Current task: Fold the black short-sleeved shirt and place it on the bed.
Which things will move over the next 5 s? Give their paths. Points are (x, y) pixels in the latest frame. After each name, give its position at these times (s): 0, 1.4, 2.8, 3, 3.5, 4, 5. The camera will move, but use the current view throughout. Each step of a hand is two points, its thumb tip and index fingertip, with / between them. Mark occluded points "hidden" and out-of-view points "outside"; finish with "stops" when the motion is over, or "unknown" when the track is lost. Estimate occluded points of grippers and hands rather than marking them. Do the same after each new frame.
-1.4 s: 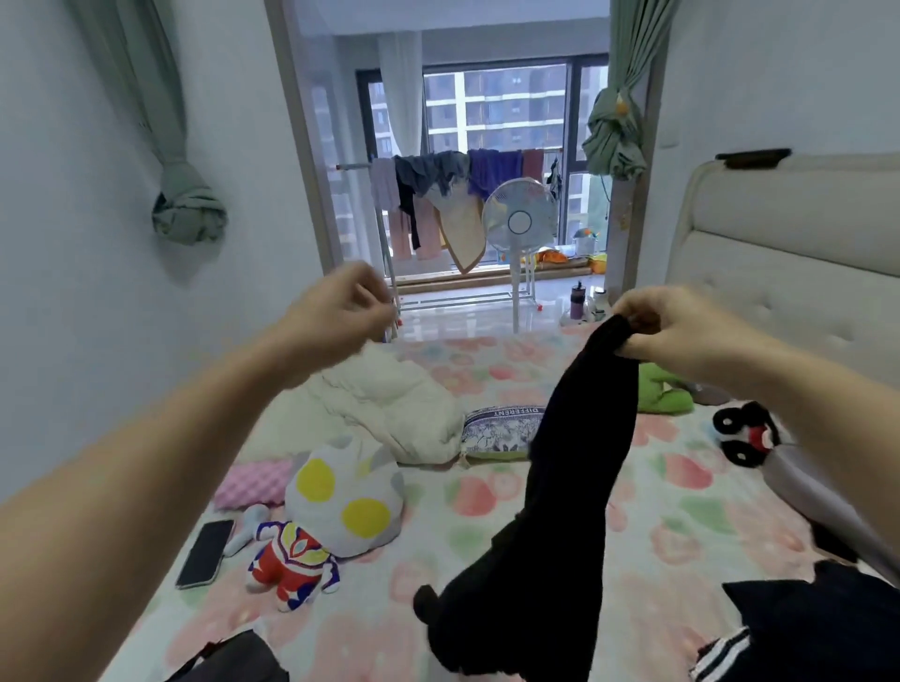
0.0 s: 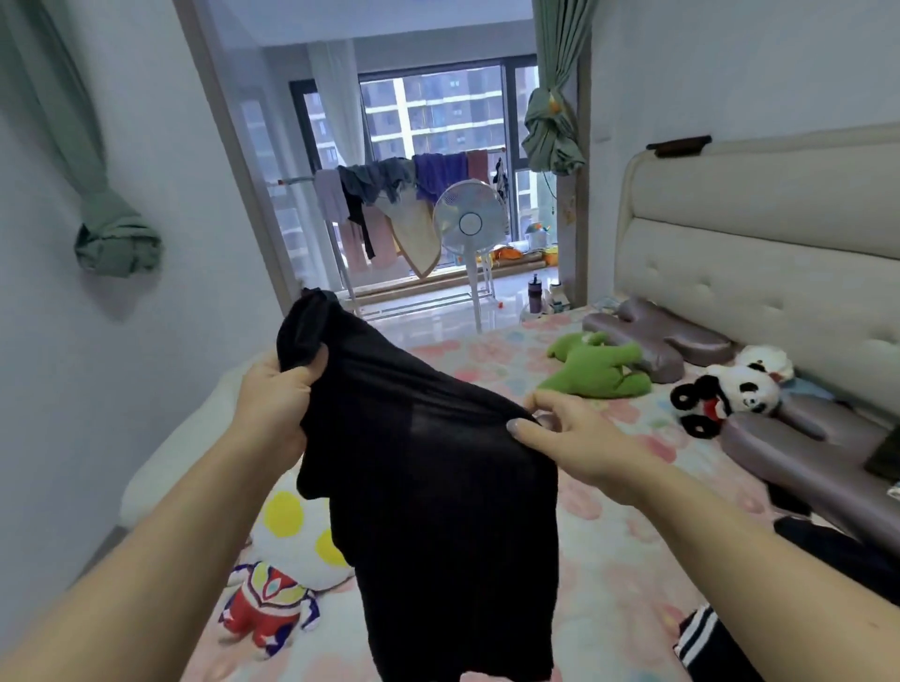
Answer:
black short-sleeved shirt: (443, 506) (462, 522) (438, 671) (437, 637) outside outside outside
left hand: (328, 345)/(335, 341) (303, 422)/(298, 425) (144, 629)/(115, 639) (246, 596)/(226, 606) outside outside (395, 634)/(377, 612)
right hand: (503, 422)/(516, 434) (647, 395)/(645, 388) (683, 496)/(697, 474) (584, 498)/(614, 497) (504, 675)/(507, 644) outside (551, 610)/(564, 596)

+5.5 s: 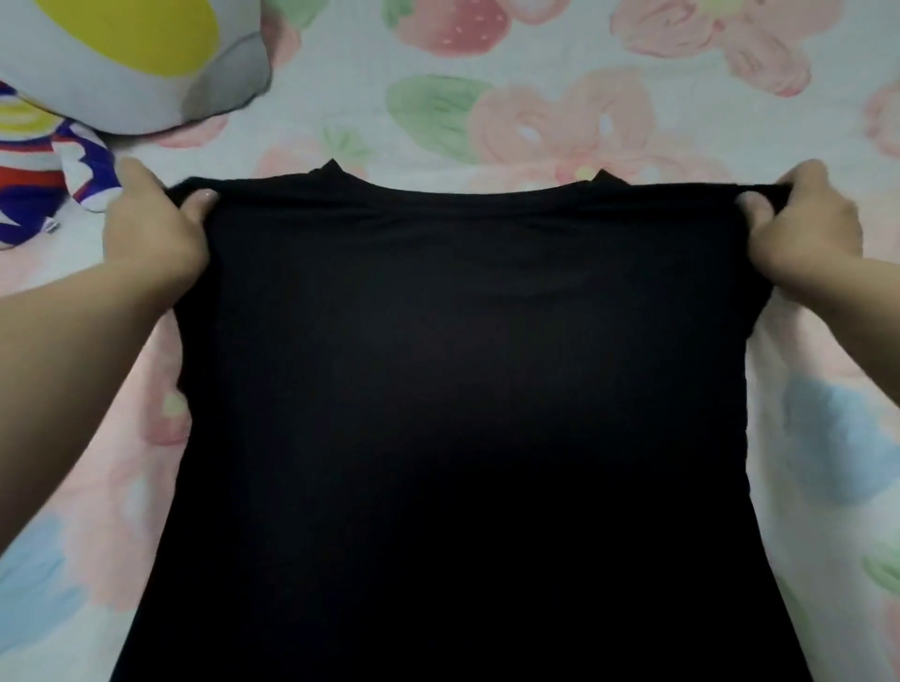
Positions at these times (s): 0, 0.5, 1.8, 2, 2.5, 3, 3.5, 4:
black short-sleeved shirt: (471, 436) (464, 435) (472, 482) (466, 464) (391, 499) (379, 499) (511, 516) (528, 503)
left hand: (194, 187)/(137, 182) (337, 255)/(320, 204) outside/(388, 632) outside/(212, 679) (168, 649)/(119, 664) outside/(151, 671) outside (406, 633)/(392, 562)
right hand: (754, 193)/(783, 196) (603, 260)/(620, 207) outside/(523, 631) outside/(724, 674) (245, 301)/(223, 262) (263, 254)/(247, 245) (542, 269)/(524, 268) (442, 232)/(484, 212)

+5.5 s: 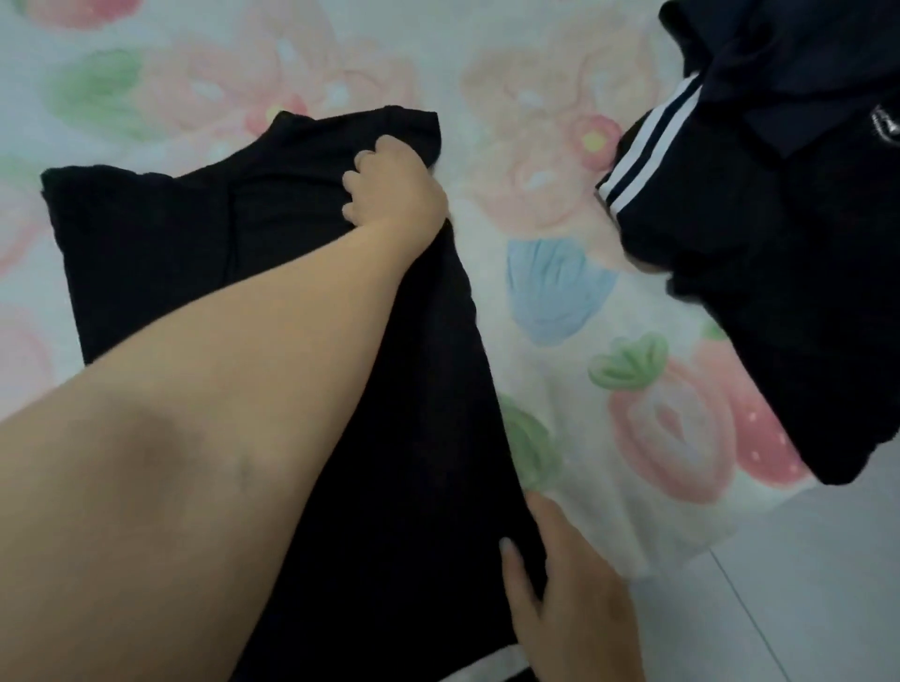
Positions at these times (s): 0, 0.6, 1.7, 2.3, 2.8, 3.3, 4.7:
black short-sleeved shirt: (380, 422) (258, 448) (169, 329) (231, 288) outside outside outside
left hand: (423, 173)/(387, 153) (100, 319)/(35, 251) outside (130, 249)/(129, 282) outside outside outside
right hand: (500, 547)/(501, 501) (281, 576)/(296, 522) (273, 241)/(254, 273) (248, 241)/(284, 231) outside outside outside

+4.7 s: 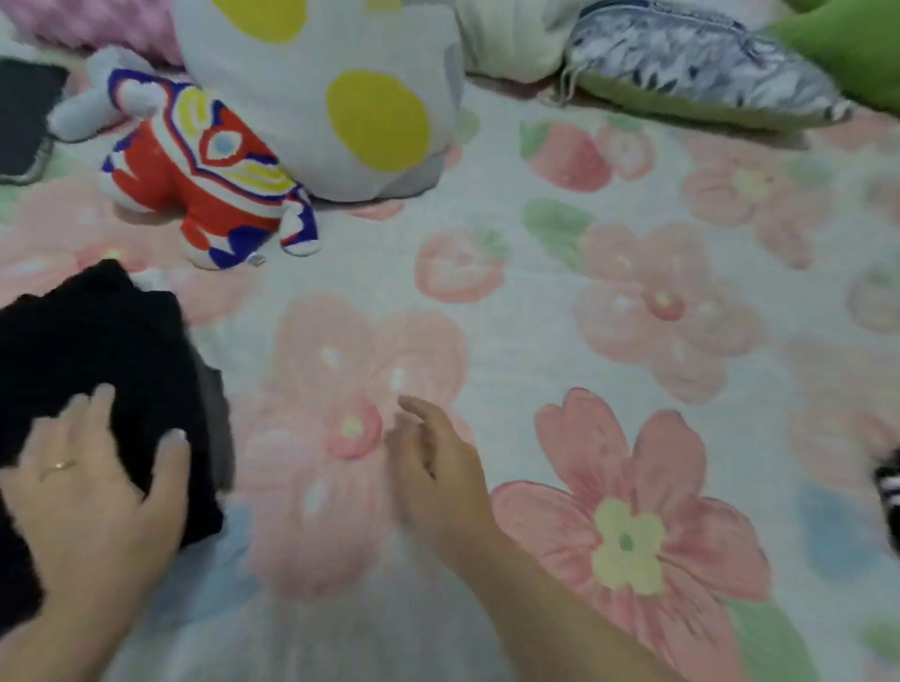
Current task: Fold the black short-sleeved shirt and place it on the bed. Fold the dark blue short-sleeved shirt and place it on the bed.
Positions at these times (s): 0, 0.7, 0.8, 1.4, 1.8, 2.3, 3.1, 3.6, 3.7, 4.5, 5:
black short-sleeved shirt: (105, 373) hidden hidden hidden hidden (54, 417) stops
left hand: (190, 430)/(137, 407) (813, 587)/(768, 462) (814, 595)/(771, 461) (807, 595)/(759, 456) outside/(890, 422) unknown
right hand: (395, 428)/(382, 403) outside outside outside outside unknown

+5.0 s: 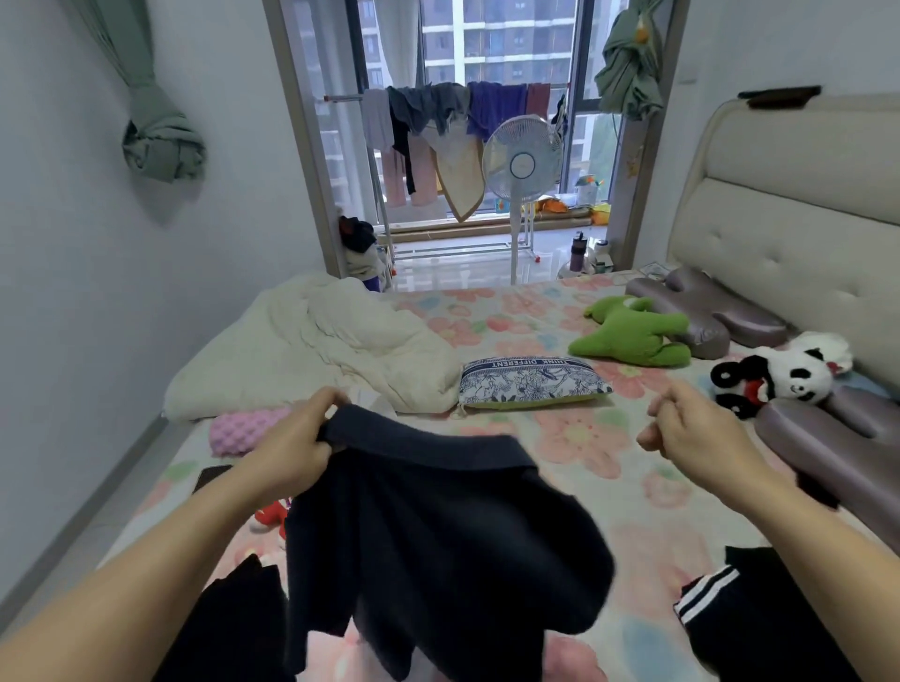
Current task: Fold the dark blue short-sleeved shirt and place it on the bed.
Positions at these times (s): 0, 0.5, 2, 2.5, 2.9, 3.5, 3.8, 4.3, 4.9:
dark blue polo shirt: (443, 541) (318, 584) (489, 573) outside (530, 680) stops
left hand: (334, 435)/(354, 412) (364, 426)/(366, 437) (345, 442)/(327, 458) (415, 619)/(396, 580) outside outside (508, 670)/(505, 634) (410, 561)/(382, 569) (415, 587)/(394, 558)
right hand: (660, 406)/(645, 417) (463, 516)/(470, 479) (691, 487)/(683, 481) (610, 588)/(631, 573) outside outside (522, 670)/(522, 633) (623, 579)/(643, 592) (524, 622)/(518, 592)

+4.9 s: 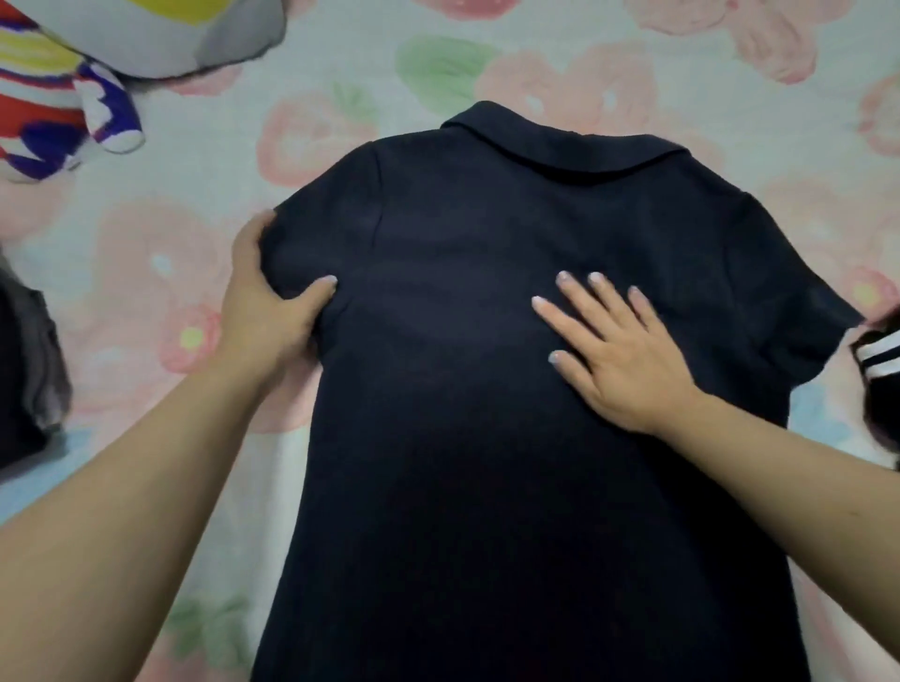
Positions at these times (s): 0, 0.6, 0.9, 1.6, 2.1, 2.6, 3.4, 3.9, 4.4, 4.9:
dark blue polo shirt: (534, 422) (529, 422) (558, 411) (618, 448) (626, 478) (625, 476) (548, 439) (543, 419) (550, 430) (592, 384)
left hand: (324, 278)/(271, 214) (339, 537)/(308, 527) (390, 579)/(364, 494) (528, 578)/(506, 505) (789, 322)/(760, 279) (776, 269)/(785, 271) (579, 452)/(582, 383) outside/(523, 615) (450, 647)/(437, 574) (495, 513)/(506, 515)
right hand: (554, 355)/(544, 299) (306, 246)/(259, 178) (508, 194)/(464, 208) (496, 277)/(486, 226) (768, 481)/(827, 460) (731, 567)/(746, 543) (600, 539)/(620, 476) outside/(596, 662) (659, 676)/(677, 634) (757, 526)/(765, 509)

